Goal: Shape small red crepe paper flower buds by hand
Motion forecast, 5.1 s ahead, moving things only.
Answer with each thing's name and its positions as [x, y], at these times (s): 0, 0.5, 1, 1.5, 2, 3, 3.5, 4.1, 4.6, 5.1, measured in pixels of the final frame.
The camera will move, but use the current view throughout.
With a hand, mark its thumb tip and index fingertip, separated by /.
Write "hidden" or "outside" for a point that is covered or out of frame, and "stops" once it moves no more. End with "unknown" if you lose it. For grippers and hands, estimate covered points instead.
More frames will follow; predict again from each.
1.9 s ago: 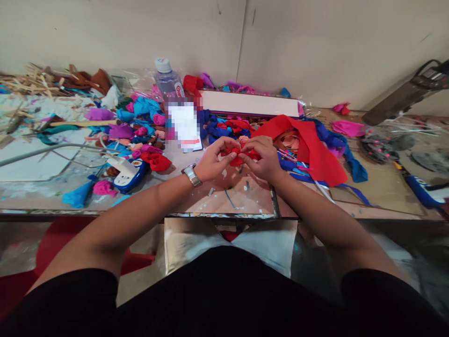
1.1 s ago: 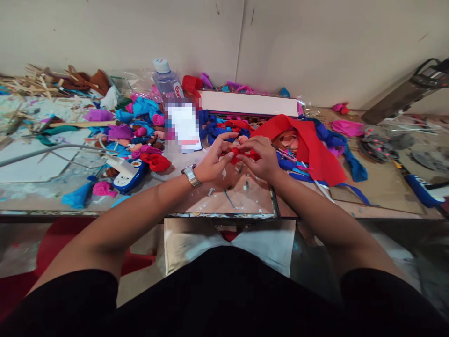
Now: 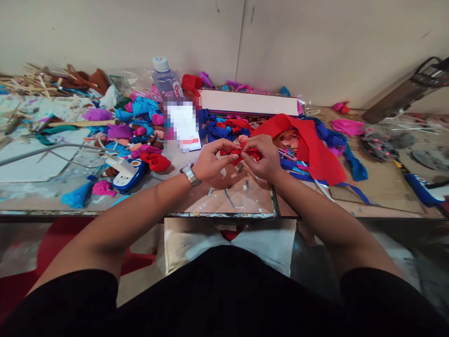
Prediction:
left hand: [240, 157]/[237, 150] [238, 156]/[239, 150] [237, 157]/[237, 142] [236, 157]/[237, 140] [236, 160]/[243, 138] [235, 154]/[233, 144] [238, 158]/[237, 145] [237, 155]/[238, 145] [236, 154]/[236, 141] [236, 155]/[239, 146]
right hand: [241, 153]/[244, 154] [240, 154]/[242, 152] [239, 155]/[235, 147] [237, 156]/[239, 150] [236, 159]/[233, 149] [240, 154]/[241, 151] stops

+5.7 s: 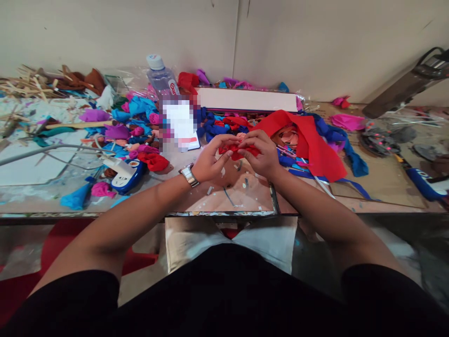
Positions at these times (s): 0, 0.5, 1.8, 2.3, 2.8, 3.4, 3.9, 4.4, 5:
left hand: [233, 155]/[237, 139] [235, 158]/[239, 136] [236, 157]/[238, 135] [232, 151]/[232, 138] [236, 153]/[235, 143] [235, 151]/[235, 144] [231, 145]/[231, 142] [236, 150]/[230, 147] [237, 151]/[231, 151]
right hand: [237, 152]/[239, 148] [235, 154]/[238, 147] [235, 156]/[237, 145] [236, 155]/[239, 145] [237, 153]/[240, 149] [238, 151]/[239, 148] [240, 152]/[235, 143] [248, 138]/[243, 136] [246, 141]/[243, 140]

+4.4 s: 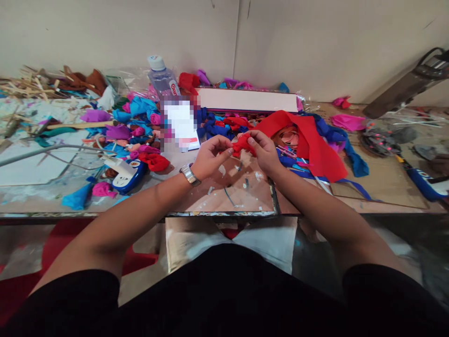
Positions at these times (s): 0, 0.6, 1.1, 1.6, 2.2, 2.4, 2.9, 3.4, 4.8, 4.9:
left hand: [237, 150]/[231, 148] [237, 152]/[232, 152] [235, 149]/[232, 147] [235, 150]/[230, 150] [233, 145]/[227, 147] [230, 146]/[227, 147] [231, 145]/[228, 149] [228, 146]/[226, 148] [229, 153]/[232, 145] [233, 154]/[234, 144]
right hand: [249, 138]/[244, 137] [247, 141]/[244, 140] [246, 142]/[247, 139] [245, 144]/[247, 138] [239, 152]/[244, 142] [237, 155]/[242, 144] [245, 144]/[245, 135] [239, 155]/[239, 144] stops

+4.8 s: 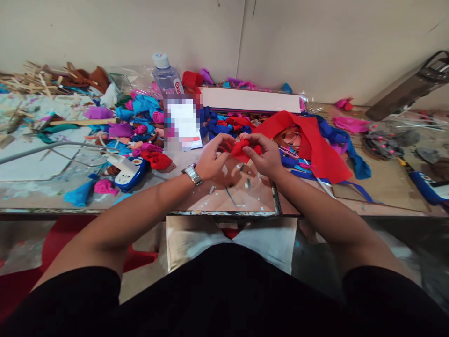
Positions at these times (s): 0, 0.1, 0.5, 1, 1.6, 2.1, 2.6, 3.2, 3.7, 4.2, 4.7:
left hand: [232, 153]/[235, 145] [236, 153]/[237, 144] [241, 156]/[244, 143] [242, 155]/[240, 142] [240, 153]/[240, 146] [240, 153]/[236, 146] [237, 149]/[232, 146] [232, 149]/[228, 144] [233, 153]/[231, 145] [234, 154]/[233, 146] [237, 155]/[236, 146]
right hand: [243, 149]/[243, 140] [241, 152]/[241, 142] [239, 154]/[241, 143] [240, 152]/[240, 145] [239, 156]/[242, 146] [240, 151]/[242, 152] [241, 151]/[243, 149] [240, 152]/[245, 151] [243, 150]/[246, 152] [235, 155]/[241, 147] [235, 158]/[237, 147]

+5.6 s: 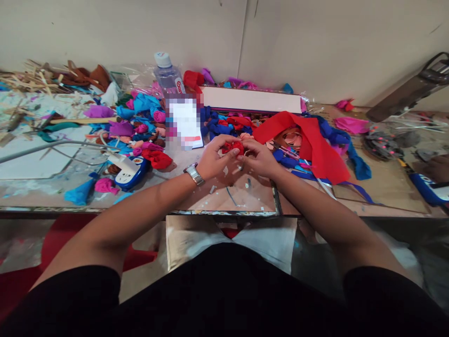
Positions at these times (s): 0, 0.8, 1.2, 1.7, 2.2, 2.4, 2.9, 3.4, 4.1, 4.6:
small red crepe paper piece: [235, 148] [242, 156] [246, 163] [245, 159] [242, 154] [241, 155] [241, 155] [242, 157] [240, 153] [234, 149]
left hand: [240, 151]/[240, 143] [246, 160]/[246, 153] [247, 168]/[253, 160] [246, 164]/[249, 157] [241, 154]/[241, 151] [242, 155]/[242, 152] [243, 156]/[241, 154] [244, 158]/[243, 156] [242, 153]/[239, 153] [236, 140]/[231, 147]
right hand: [236, 157]/[236, 154] [234, 163]/[228, 158] [235, 172]/[230, 170] [236, 169]/[229, 166] [234, 163]/[231, 168] [235, 164]/[230, 170] [234, 166]/[232, 173] [232, 167]/[233, 173] [235, 163]/[233, 172] [243, 152]/[239, 147]

